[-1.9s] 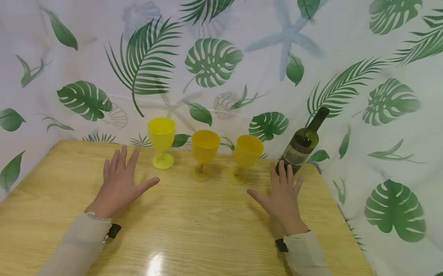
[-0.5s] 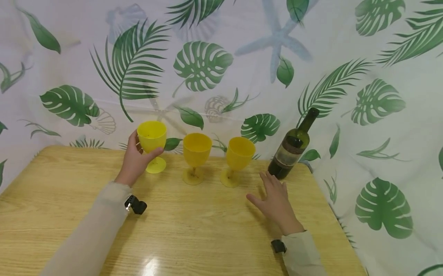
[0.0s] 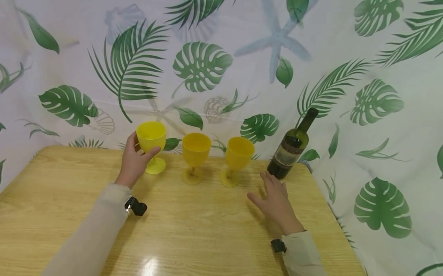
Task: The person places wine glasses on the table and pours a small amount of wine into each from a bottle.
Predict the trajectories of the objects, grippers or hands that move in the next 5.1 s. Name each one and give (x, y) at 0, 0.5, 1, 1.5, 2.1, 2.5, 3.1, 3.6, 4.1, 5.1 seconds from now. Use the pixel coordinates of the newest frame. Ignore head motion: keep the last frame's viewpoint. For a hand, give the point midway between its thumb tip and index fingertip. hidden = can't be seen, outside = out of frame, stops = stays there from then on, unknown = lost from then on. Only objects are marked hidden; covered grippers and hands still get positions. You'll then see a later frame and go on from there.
bright yellow plastic goblet: (152, 146) (154, 155) (154, 166) (156, 173) (163, 180) (163, 179) (165, 183) stops
dark green wine bottle: (290, 148) (290, 148) (290, 148) (290, 148) (290, 148) (290, 148) (290, 148) (291, 149) (292, 149) (284, 163)
left hand: (163, 138) (164, 146) (164, 156) (166, 165) (174, 169) (176, 169) (178, 171) stops

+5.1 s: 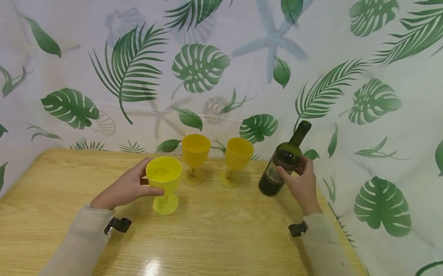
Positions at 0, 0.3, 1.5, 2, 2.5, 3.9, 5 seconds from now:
bright yellow plastic goblet: (165, 184) (165, 184) (165, 185) (166, 189) (167, 189) (173, 194) (176, 195)
dark green wine bottle: (283, 163) (281, 166) (272, 176) (265, 179) (258, 184) (254, 185) (251, 186)
left hand: (177, 172) (177, 172) (178, 173) (179, 176) (180, 176) (184, 178) (188, 178)
right hand: (288, 160) (287, 163) (280, 172) (273, 176) (268, 179) (257, 179) (253, 178)

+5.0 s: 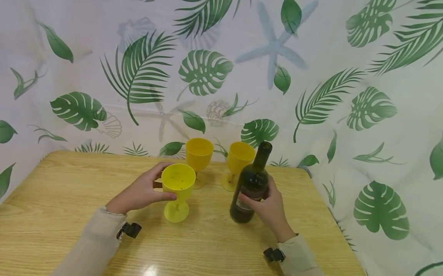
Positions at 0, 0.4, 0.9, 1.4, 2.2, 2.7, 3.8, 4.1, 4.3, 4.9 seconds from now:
dark green wine bottle: (251, 186) (250, 186) (249, 187) (246, 187) (243, 179) stops
right hand: (252, 179) (252, 180) (250, 179) (245, 180) (245, 176) (246, 178) (243, 179) stops

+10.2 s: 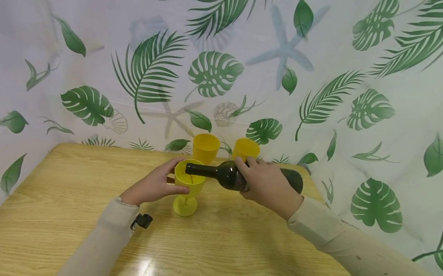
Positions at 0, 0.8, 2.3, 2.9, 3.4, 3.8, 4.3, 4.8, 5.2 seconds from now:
dark green wine bottle: (247, 177) (247, 177) (253, 179) stops
right hand: (245, 177) (245, 178) (250, 179) stops

